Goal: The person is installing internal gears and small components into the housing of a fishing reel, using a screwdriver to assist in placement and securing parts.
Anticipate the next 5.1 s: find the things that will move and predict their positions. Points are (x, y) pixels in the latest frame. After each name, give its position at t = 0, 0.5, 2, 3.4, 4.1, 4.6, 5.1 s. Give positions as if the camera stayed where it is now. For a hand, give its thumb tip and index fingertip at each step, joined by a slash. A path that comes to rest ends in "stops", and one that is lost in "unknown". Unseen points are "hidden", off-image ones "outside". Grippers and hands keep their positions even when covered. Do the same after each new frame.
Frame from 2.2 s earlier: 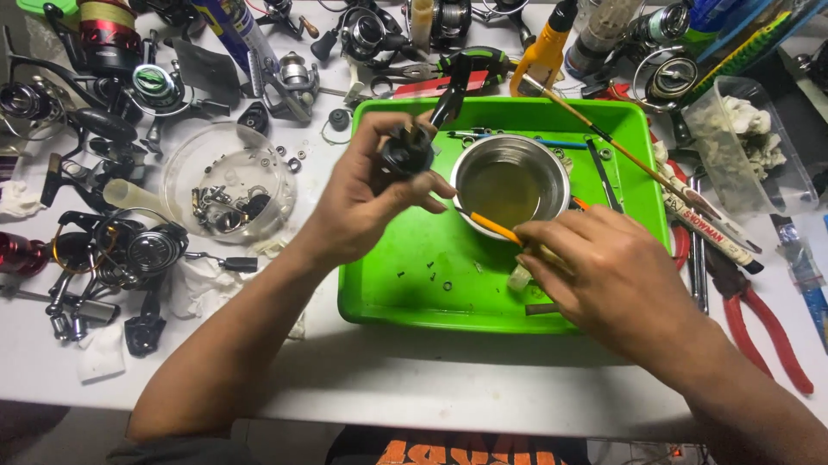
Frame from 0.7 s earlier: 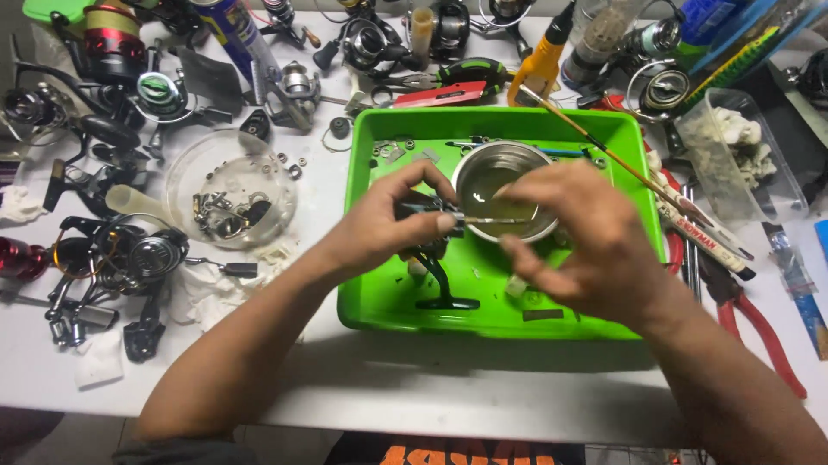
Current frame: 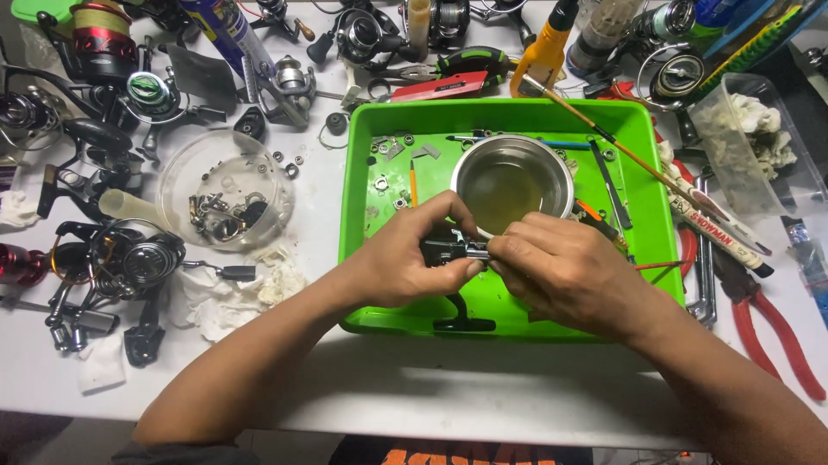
black fishing reel body: (448, 248) (453, 270) (450, 277) (442, 270) (441, 271) (439, 280) (444, 266)
left hand: (475, 266)/(469, 240) (477, 294)/(472, 256) (481, 297)/(484, 264) (481, 282)/(481, 251) (482, 280)/(480, 252) (470, 259)/(472, 256) (480, 282)/(481, 259)
right hand: (494, 263)/(493, 254) (499, 287)/(504, 291) (496, 289)/(515, 328) (496, 284)/(497, 284) (493, 289)/(504, 295) (496, 279)/(494, 271) (501, 282)/(488, 311)

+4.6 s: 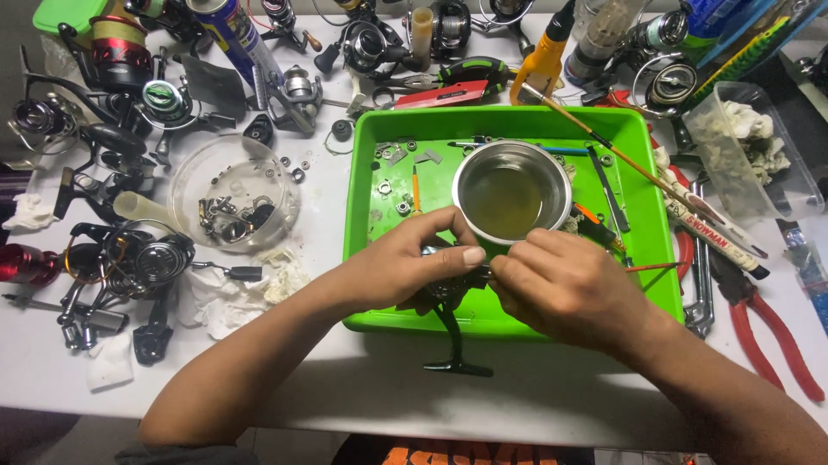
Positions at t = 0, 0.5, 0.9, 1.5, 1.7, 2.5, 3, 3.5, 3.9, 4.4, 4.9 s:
black fishing reel body: (442, 278) (447, 264) (358, 155) (339, 132) (326, 132) (380, 203) (382, 208) (385, 213) (381, 222) (379, 225) (382, 206)
yellow and white screwdriver with orange shaft: (417, 207) (417, 207) (417, 207) (411, 217) (402, 216) (480, 260) (481, 256) (477, 256) (482, 260) (476, 262) (480, 231)
left hand: (472, 256)/(475, 254) (482, 278)/(484, 257) (330, 127)/(363, 105) (324, 142)/(319, 101) (312, 142)/(316, 100) (375, 235)/(391, 132) (371, 234)/(394, 138) (374, 242)/(399, 145) (398, 251)/(405, 154) (406, 246)/(411, 168) (403, 219)/(387, 137)
right hand: (497, 277)/(496, 269) (502, 280)/(490, 309) (533, 207)/(515, 242) (413, 258)/(409, 211) (418, 244)/(422, 205) (503, 284)/(484, 245) (499, 279)/(485, 241) (495, 277)/(481, 240) (498, 277)/(479, 254) (482, 280)/(469, 247) (508, 256)/(495, 204)

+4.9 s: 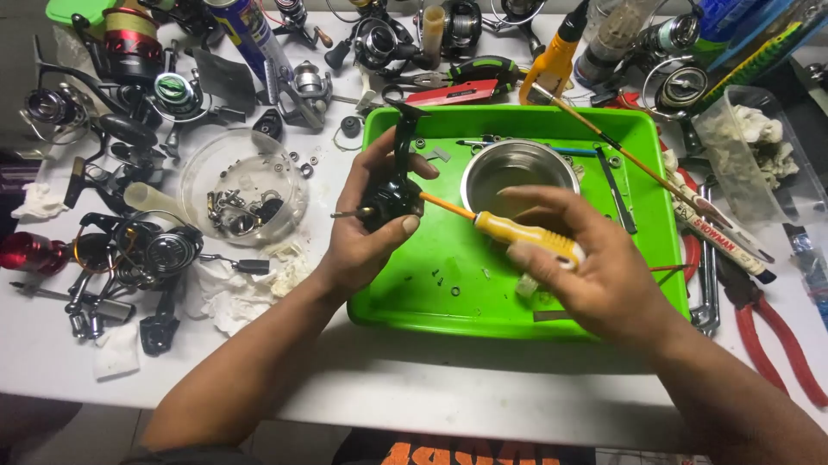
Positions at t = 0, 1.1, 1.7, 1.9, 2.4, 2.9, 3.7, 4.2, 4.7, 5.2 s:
black fishing reel body: (392, 201) (395, 196) (397, 201) (401, 206) (401, 207) (401, 201) (407, 206) (409, 204) stops
yellow and white screwdriver with orange shaft: (497, 225) (501, 211) (506, 208) (510, 210) (514, 215) (533, 208) (506, 226) stops
left hand: (413, 215)/(399, 133) (417, 220)/(412, 139) (418, 228)/(417, 149) (415, 226)/(426, 156) (395, 235)/(430, 162) (396, 205)/(424, 157) (409, 215)/(429, 159) (416, 213)/(427, 154) stops
right hand: (516, 254)/(505, 202) (525, 233)/(546, 173) (538, 227)/(565, 158) (569, 192)/(558, 161) (540, 237)/(563, 177) (561, 215)/(573, 199) (545, 217)/(540, 219) (548, 215)/(533, 213) (550, 230)/(545, 199) (568, 222)/(544, 186)

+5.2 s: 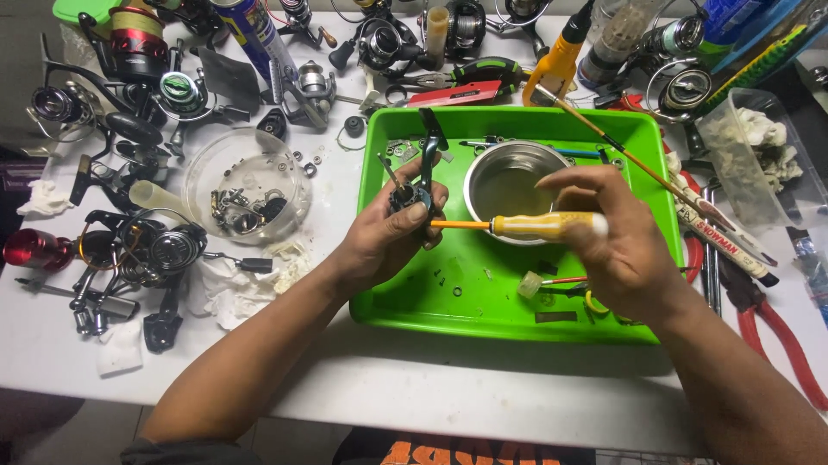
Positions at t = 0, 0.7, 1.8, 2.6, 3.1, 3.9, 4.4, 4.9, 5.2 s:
left hand: (420, 213)/(434, 158) (425, 213)/(432, 158) (426, 209)/(431, 162) (425, 209)/(439, 162) (424, 206)/(438, 162) (424, 206)/(440, 166) (423, 207)/(435, 164) (414, 208)/(413, 148) (432, 219)/(429, 157)
right hand: (572, 224)/(548, 188) (578, 234)/(551, 191) (563, 218)/(542, 192) (545, 246)/(553, 193) (568, 216)/(535, 204) (545, 248)/(558, 169) (554, 228)/(554, 176) (547, 225)/(550, 193) (546, 227)/(547, 201)

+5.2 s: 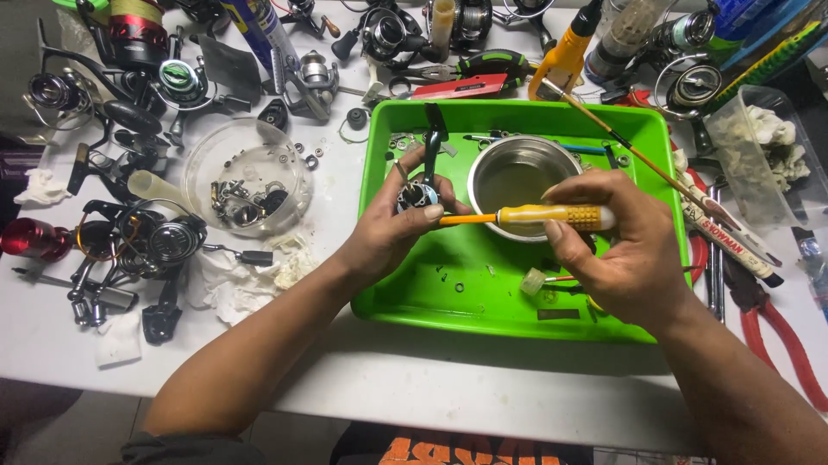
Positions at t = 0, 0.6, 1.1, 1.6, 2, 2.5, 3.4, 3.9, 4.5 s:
yellow and white screwdriver with orange shaft: (517, 216) (534, 197) (530, 201) (529, 202) (516, 213) (524, 211) (510, 227) (508, 228) (495, 239)
left hand: (436, 213)/(433, 151) (415, 224)/(444, 149) (401, 221)/(442, 150) (403, 222)/(442, 151) (404, 219)/(438, 149) (412, 223)/(445, 156) (404, 204)/(437, 150) stops
right hand: (553, 223)/(554, 196) (573, 203)/(579, 184) (571, 205)/(577, 191) (566, 206)/(573, 193) (526, 268)/(566, 186) (566, 224)/(578, 174) (541, 234)/(552, 212) (536, 232)/(549, 213) (517, 262)/(492, 239)

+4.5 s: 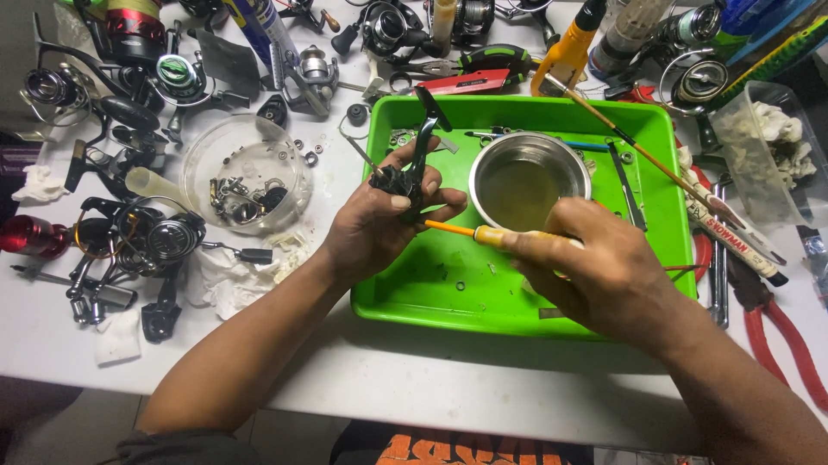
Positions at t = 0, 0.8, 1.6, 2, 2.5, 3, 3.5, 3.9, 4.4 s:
right hand: (519, 261)/(494, 238) (526, 265)/(513, 237) (526, 272)/(530, 205) (556, 245)/(524, 212) (534, 261)/(530, 209) (558, 236)/(526, 213) (534, 262)/(541, 192) (567, 244)/(528, 223) (541, 261)/(544, 188)

